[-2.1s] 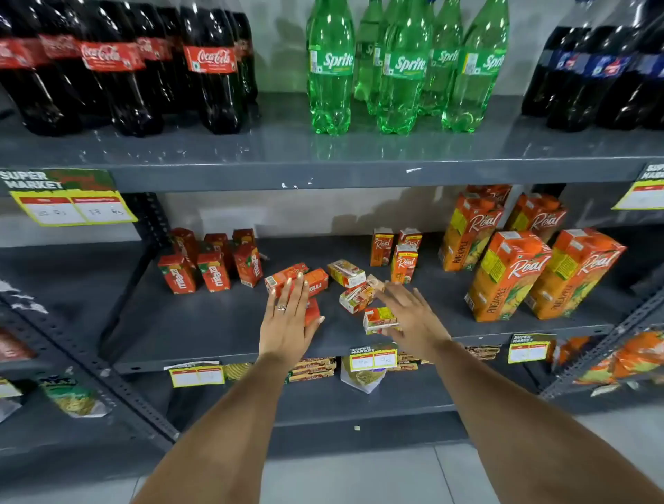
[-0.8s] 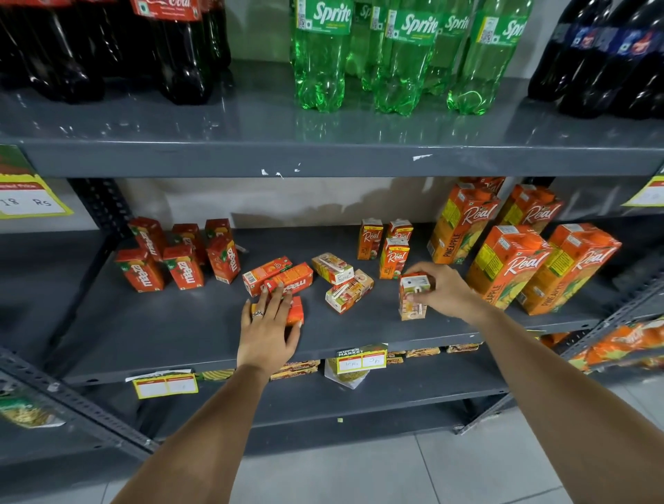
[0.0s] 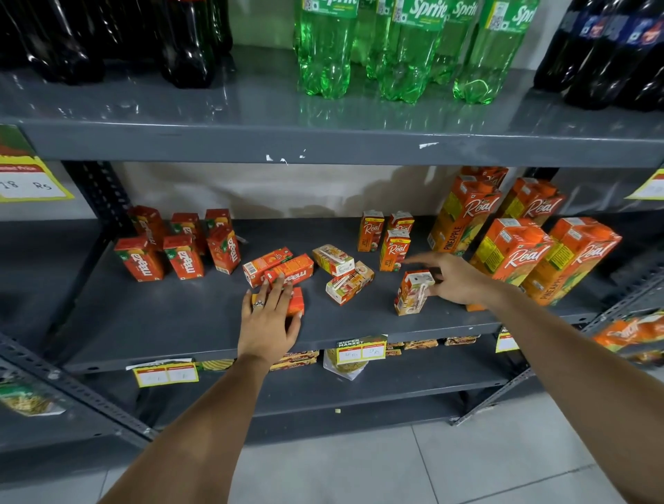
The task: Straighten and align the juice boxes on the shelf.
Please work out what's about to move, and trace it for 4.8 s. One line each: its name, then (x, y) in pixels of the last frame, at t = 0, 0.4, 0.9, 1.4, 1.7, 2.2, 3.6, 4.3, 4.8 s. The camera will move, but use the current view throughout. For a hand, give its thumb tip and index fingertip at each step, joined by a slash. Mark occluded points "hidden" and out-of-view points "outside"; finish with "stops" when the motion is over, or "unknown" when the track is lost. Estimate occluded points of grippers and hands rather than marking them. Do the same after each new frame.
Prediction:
small Real juice box: (413, 292) (414, 294) (418, 293) (419, 294) (427, 290) (423, 289) stops
small Real juice box: (333, 260) (333, 260) (333, 260) (333, 260) (333, 260) (333, 260) (356, 253) (381, 294) (383, 292)
left hand: (296, 313)/(285, 287) (296, 313)/(286, 286) (296, 313)/(285, 287) (297, 313)/(286, 286) (297, 313)/(285, 284) (295, 313)/(278, 275) (291, 311)/(269, 275) stops
right hand: (427, 293)/(402, 263) (415, 285)/(404, 268) (429, 289)/(406, 270) (429, 296)/(411, 273) (434, 288)/(423, 263) (432, 287)/(413, 256) (371, 262)/(359, 247) (400, 283)/(366, 278) (403, 287)/(372, 277)

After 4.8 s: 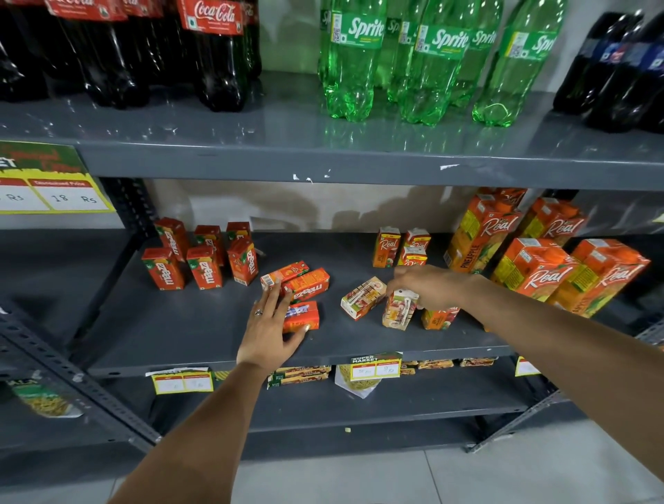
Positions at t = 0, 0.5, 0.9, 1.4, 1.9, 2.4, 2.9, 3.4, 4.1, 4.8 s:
small Real juice box: (363, 297) (363, 297) (363, 297) (363, 297) (363, 297) (354, 304) (364, 295) (370, 306) (371, 307) (380, 306)
right hand: (419, 305)/(388, 294) (419, 311)/(390, 288) (399, 309)/(394, 282) (414, 302)/(399, 282) (401, 303)/(395, 282) (366, 317)/(338, 293) (352, 296)/(340, 278) (359, 296)/(374, 291) (383, 303)/(359, 292) (402, 303)/(367, 288)

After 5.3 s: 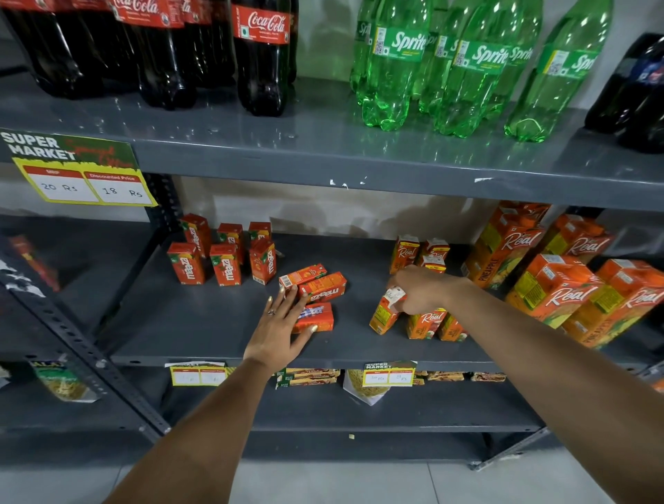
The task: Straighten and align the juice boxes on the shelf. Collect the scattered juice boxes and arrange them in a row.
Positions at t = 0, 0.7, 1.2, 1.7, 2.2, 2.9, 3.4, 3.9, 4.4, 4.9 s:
red Maaza juice box: (311, 318) (311, 318) (311, 318) (311, 318) (297, 319) (313, 310) (319, 310) stops
left hand: (313, 326)/(303, 290) (313, 326)/(303, 290) (305, 328)/(292, 292) (224, 321)/(217, 294) (216, 317)/(211, 291) (215, 317)/(209, 289) stops
right hand: (392, 308)/(387, 284) (399, 309)/(385, 286) (386, 318)/(376, 290) (318, 311)/(304, 294) (296, 324)/(279, 307) (287, 309)/(312, 283) (305, 304)/(304, 280) (319, 312)/(300, 290) (311, 320)/(311, 280) (320, 313)/(306, 290)

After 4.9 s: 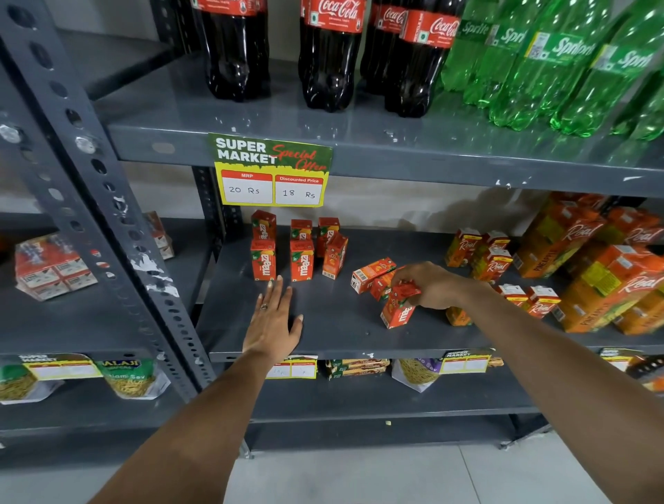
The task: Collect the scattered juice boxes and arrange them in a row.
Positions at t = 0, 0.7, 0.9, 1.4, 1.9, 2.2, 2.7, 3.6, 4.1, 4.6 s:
red Maaza juice box: (384, 284) (384, 284) (393, 282) (392, 282) (390, 251) (359, 272) (357, 299) (368, 303) (369, 299) (364, 302)
right hand: (409, 305)/(390, 283) (423, 286)/(409, 265) (402, 283)/(401, 275) (398, 288)/(394, 275) (388, 263)/(387, 242) (360, 285)/(356, 268) (359, 306)/(358, 279) (355, 297)/(352, 274) (379, 300)/(358, 288) (369, 303)/(358, 280)

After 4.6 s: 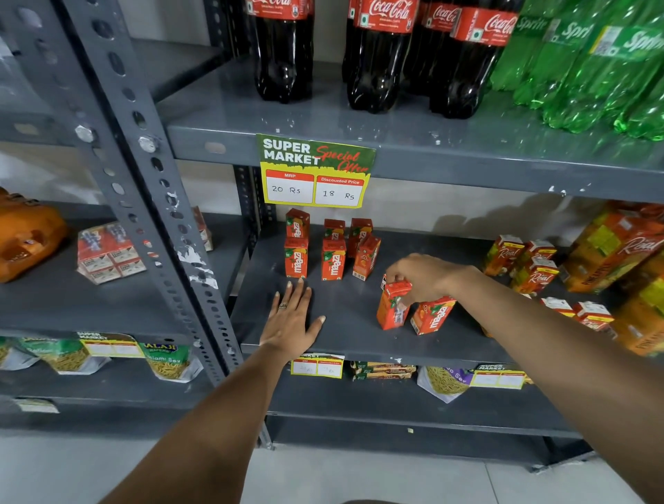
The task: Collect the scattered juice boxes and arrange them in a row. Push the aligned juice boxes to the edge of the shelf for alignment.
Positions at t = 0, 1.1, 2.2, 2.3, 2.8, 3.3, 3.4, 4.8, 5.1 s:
red Maaza juice box: hidden (399, 276) (402, 272) (402, 272) (389, 270) (372, 285) (370, 287) (372, 293) (370, 297)
left hand: (321, 314)/(306, 285) (321, 314)/(306, 284) (322, 314)/(306, 284) (322, 314)/(306, 284) (322, 314)/(306, 283) (322, 314)/(304, 284) (321, 315)/(304, 284) (381, 321)/(370, 290) (382, 330)/(374, 300)
right hand: (399, 308)/(389, 283) (413, 282)/(393, 265) (412, 271)/(406, 265) (412, 273)/(408, 265) (397, 265)/(384, 260) (379, 280)/(362, 264) (375, 283)/(359, 266) (405, 335)/(413, 314) (398, 329)/(403, 310)

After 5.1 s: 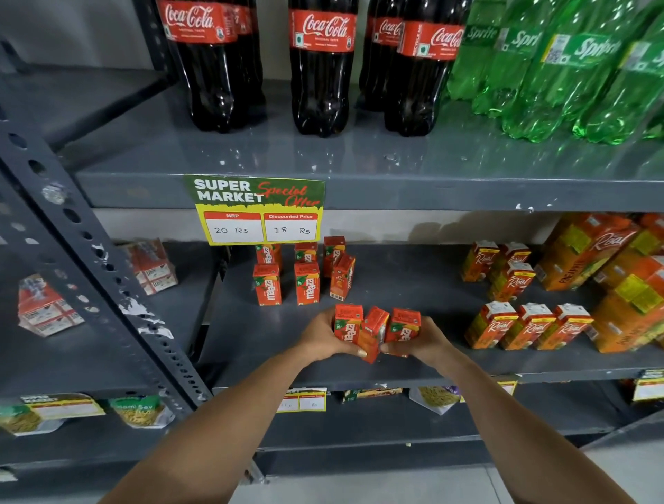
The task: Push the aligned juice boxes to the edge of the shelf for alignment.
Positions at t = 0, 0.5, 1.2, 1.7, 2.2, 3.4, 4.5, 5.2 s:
red Maaza juice box: (403, 327) (401, 329) (401, 334) (401, 334) (401, 334) (401, 334) (390, 322) (389, 319)
red Maaza juice box: (371, 333) (371, 330) (371, 328) (370, 326) (370, 322) (366, 319) stops
left hand: (364, 356)/(353, 322) (359, 348)/(350, 323) (309, 345)/(302, 310) (301, 340)/(280, 307) (301, 340)/(279, 307) (302, 341)/(280, 308) (351, 337)/(342, 315) (354, 334)/(344, 314)
right hand: (380, 354)/(384, 331) (380, 356)/(382, 333) (426, 332)/(396, 299) (370, 324)/(360, 305) (362, 312)/(350, 284) (363, 313)/(364, 294) (375, 342)/(371, 323) (373, 339)/(366, 319)

